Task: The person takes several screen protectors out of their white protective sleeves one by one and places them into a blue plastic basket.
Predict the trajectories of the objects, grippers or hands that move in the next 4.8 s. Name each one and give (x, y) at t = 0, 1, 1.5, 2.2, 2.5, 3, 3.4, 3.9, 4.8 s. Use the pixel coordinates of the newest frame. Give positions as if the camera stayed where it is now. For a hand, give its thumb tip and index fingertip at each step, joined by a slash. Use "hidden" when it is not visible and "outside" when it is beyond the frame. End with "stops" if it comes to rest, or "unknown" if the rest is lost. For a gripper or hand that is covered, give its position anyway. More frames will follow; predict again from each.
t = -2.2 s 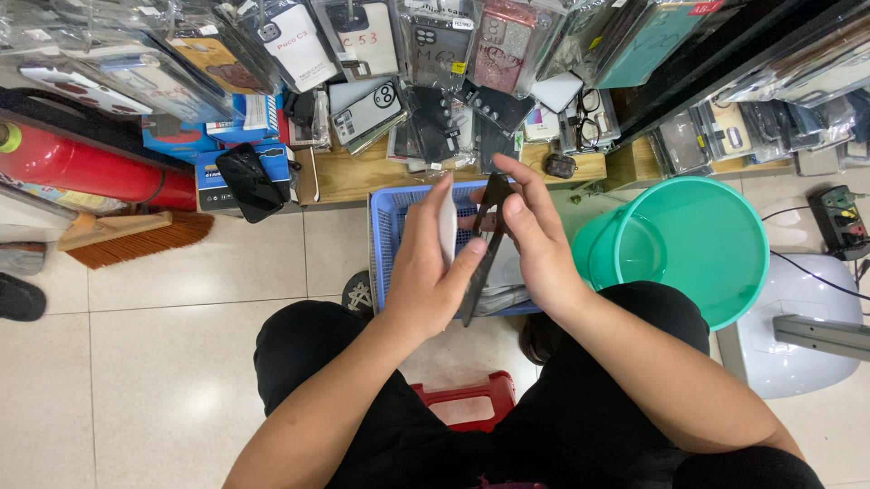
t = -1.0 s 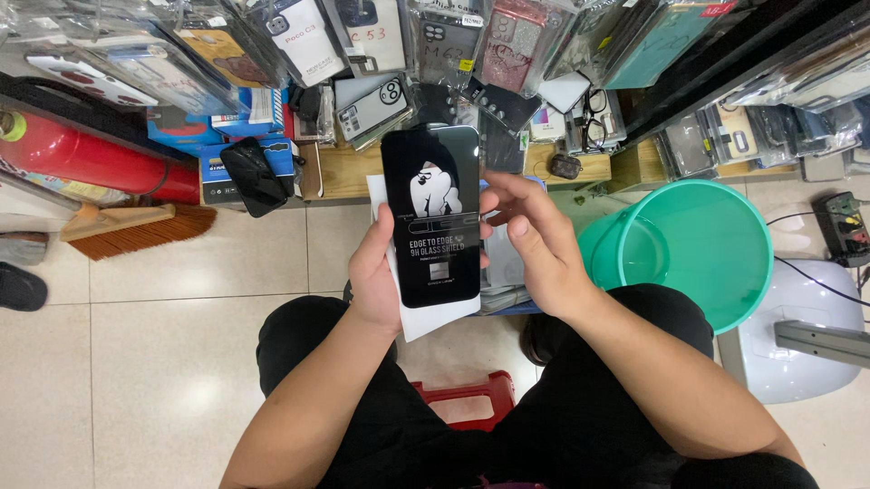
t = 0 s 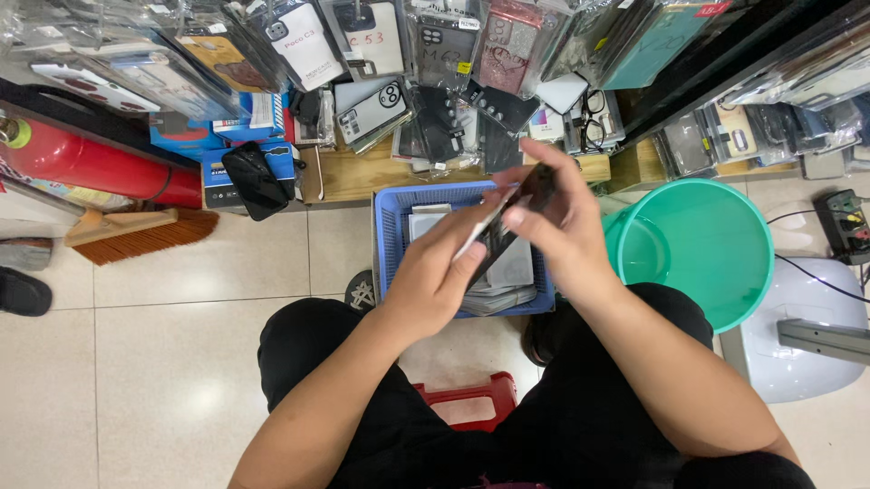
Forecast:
black glass screen protector: (508, 224) (527, 192) (480, 226) hidden hidden hidden hidden hidden hidden
white protective sleeve: (481, 231) (479, 227) (472, 257) (446, 239) (434, 243) (467, 226) (492, 248) (463, 271) (377, 225)
left hand: (479, 238)/(498, 198) (476, 231)/(482, 218) (472, 221)/(463, 235) (422, 196)/(422, 218) (342, 162)/(366, 184) (442, 214)/(439, 232) (477, 233)/(462, 250) (458, 223)/(458, 246) (293, 167)/(330, 194)
right hand: (504, 219)/(522, 142) (540, 206)/(562, 122) (494, 230)/(496, 186) (446, 299)/(443, 298) (434, 306)/(439, 320) (437, 296)/(425, 271) (522, 188)/(507, 217) (481, 226)/(471, 240) (427, 288)/(428, 318)

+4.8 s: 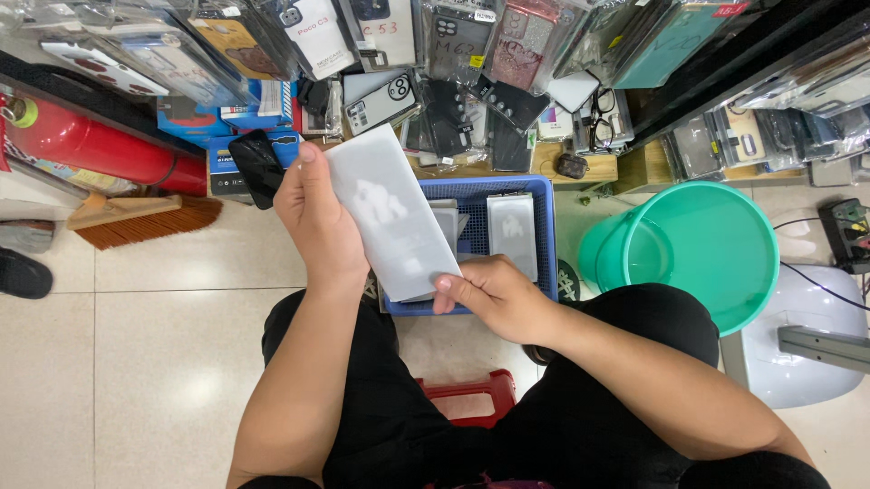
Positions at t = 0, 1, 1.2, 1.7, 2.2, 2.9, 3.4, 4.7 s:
white protective sleeve: (389, 213) (461, 135) (495, 167) (450, 221) (432, 247) stops
white protective sleeve: (511, 231) (511, 231) (511, 231) (511, 231) (511, 231) (511, 231) (487, 313) (450, 277)
left hand: (307, 151)/(342, 180) (438, 190)/(439, 186) (462, 218)/(462, 210) (499, 329)/(506, 289) (537, 382)/(543, 326) (548, 390)/(551, 322) (540, 389)/(557, 329) (417, 208)/(451, 225)
right hand: (436, 278)/(435, 308) (479, 217)/(468, 232) (510, 167)/(498, 165) (467, 224)/(467, 215) (452, 252)/(457, 248) (489, 228)/(518, 207) (495, 247)/(535, 218) (453, 306)/(455, 319)

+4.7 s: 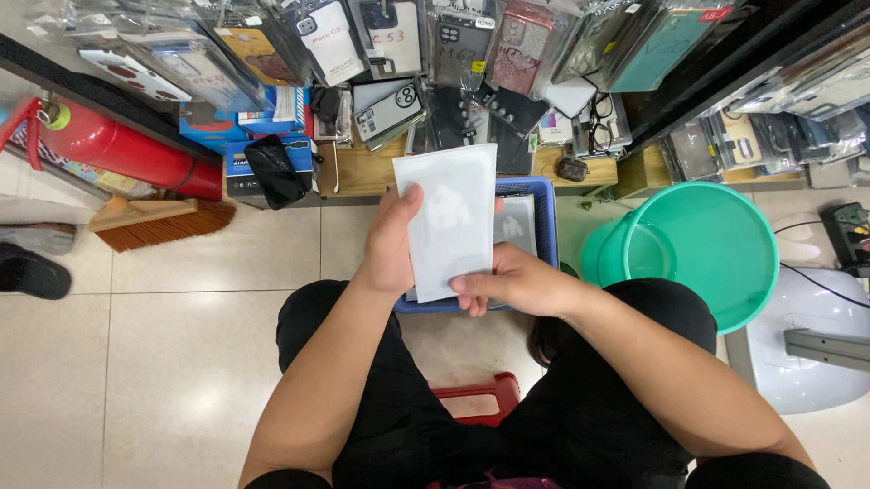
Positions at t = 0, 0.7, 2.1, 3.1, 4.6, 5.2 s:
black glass screen protector: hidden (448, 141) (588, 205) (546, 231) (444, 246) (426, 232)
white protective sleeve: (450, 221) (453, 200) (528, 316) (504, 287) (431, 282) (418, 283)
left hand: (422, 185)/(454, 204) (404, 185)/(509, 212) (526, 309)/(574, 285) (496, 237)/(549, 236) (395, 183)/(452, 164) (374, 175)/(429, 143)
right hand: (456, 287)/(458, 300) (463, 290)/(459, 291) (673, 135)/(587, 122) (630, 137)/(546, 138) (468, 297)/(435, 234) (471, 334)/(430, 263)

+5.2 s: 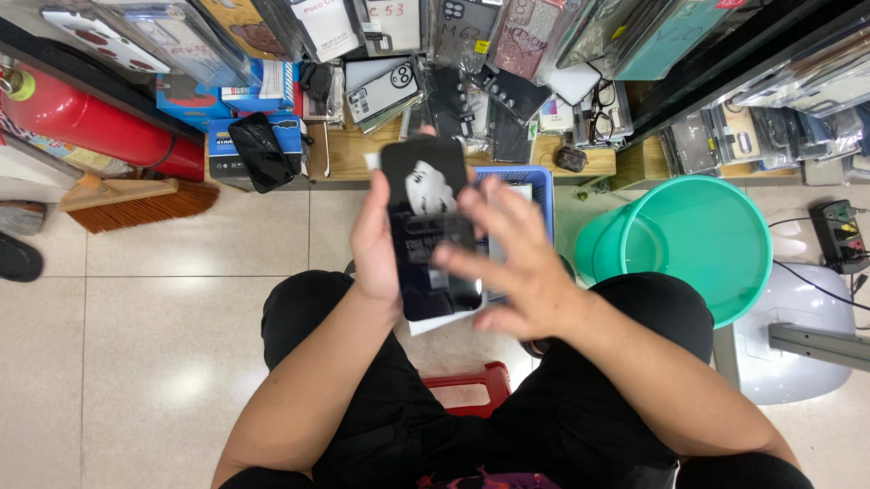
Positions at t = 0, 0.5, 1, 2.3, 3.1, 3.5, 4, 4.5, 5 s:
black glass screen protector: (431, 227) (465, 253) (419, 221) (426, 220) (484, 276) (482, 272) (465, 251) (471, 257) (444, 242)
white protective sleeve: (432, 292) (430, 259) (362, 159) (372, 160) (435, 350) (436, 350) (423, 260) (430, 268) (429, 255)
left hand: (376, 163)/(436, 130) (435, 193)/(481, 181) (363, 166)/(430, 143) (370, 171)/(431, 136) (465, 220)/(504, 204) (461, 212)/(517, 198) (423, 194)/(492, 188) (437, 193)/(499, 190) (411, 180)/(474, 178)
right hand: (479, 338)/(435, 261) (478, 295)/(452, 215) (447, 390)/(399, 326) (443, 371)/(398, 317) (507, 279)/(472, 205) (509, 263)/(490, 182) (522, 238)/(506, 159) (550, 248)/(513, 168) (516, 323)/(472, 240)

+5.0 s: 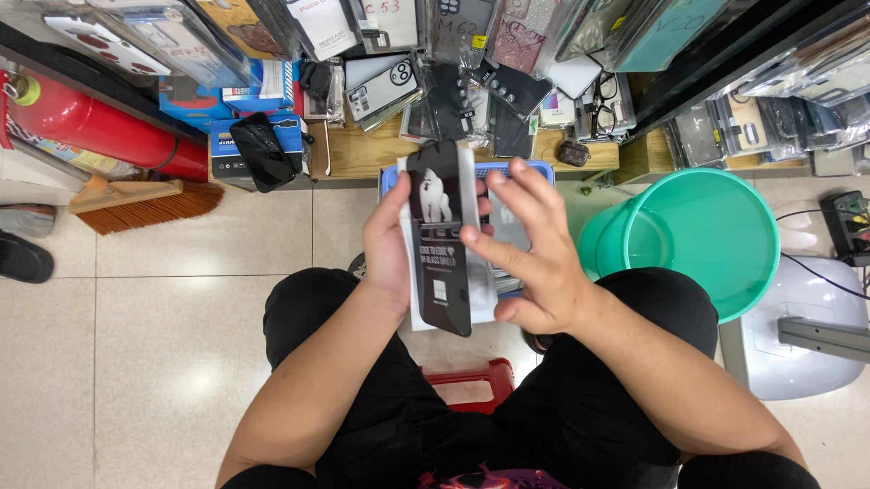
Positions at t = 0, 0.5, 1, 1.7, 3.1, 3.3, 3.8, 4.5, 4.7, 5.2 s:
black glass screen protector: (439, 238) (396, 201) (410, 205) (388, 208) (491, 245) (491, 249) (430, 220) (471, 263) (449, 225) (476, 272)
white protective sleeve: (424, 251) (409, 244) (389, 257) (420, 289) (466, 245) (472, 240) (381, 166) (437, 237) (427, 297) (460, 218)
left hand: (405, 177)/(468, 173) (342, 156)/(407, 137) (338, 158)/(355, 107) (311, 158)/(349, 107) (515, 280)/(506, 179) (522, 283)/(500, 169) (377, 171)/(418, 124) (444, 216)/(482, 157) (404, 181)/(449, 137) (465, 222)/(515, 189)
right hand: (508, 318)/(464, 236) (504, 365)/(451, 287) (468, 377)/(419, 309) (504, 344)/(462, 268) (540, 282)/(489, 221) (536, 261)/(506, 176) (444, 373)/(400, 316) (519, 275)/(506, 183) (454, 373)/(408, 311) (505, 302)/(479, 228)

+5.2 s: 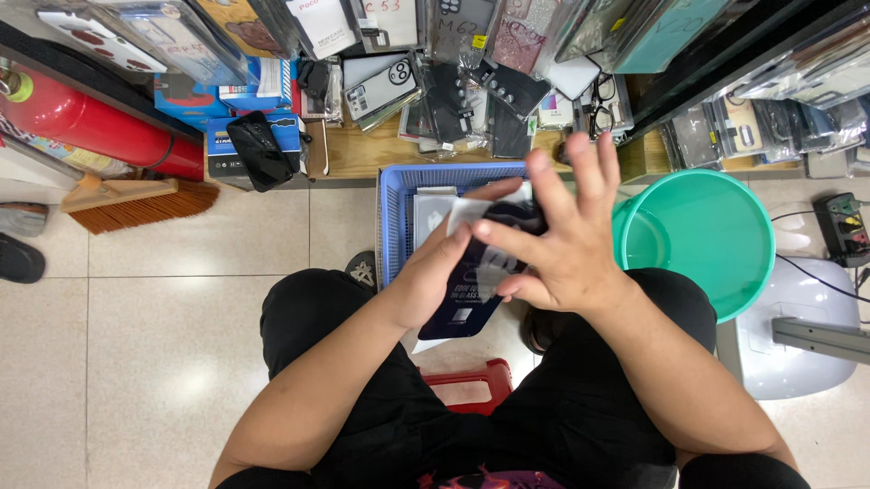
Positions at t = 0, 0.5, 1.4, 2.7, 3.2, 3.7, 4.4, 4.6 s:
black glass screen protector: (478, 272) (485, 264) (502, 218) (554, 220) (554, 218) (552, 224) (602, 187) (610, 170)
white protective sleeve: (462, 217) (450, 235) (470, 225) (457, 230) (457, 232) (459, 232) (471, 194) (477, 197)
left hand: (468, 221)/(517, 188) (447, 246)/(508, 180) (531, 253)/(479, 163) (435, 188)/(467, 170) (436, 189)/(469, 174) (446, 191)/(474, 175) (466, 199)/(468, 195) (469, 202)/(473, 184)
right hand: (508, 302)/(482, 227) (551, 258)/(538, 162) (508, 240)/(514, 149) (627, 153)/(543, 124) (626, 140)/(543, 121) (621, 157)/(536, 134) (722, 140)/(654, 81) (745, 128)/(672, 83)

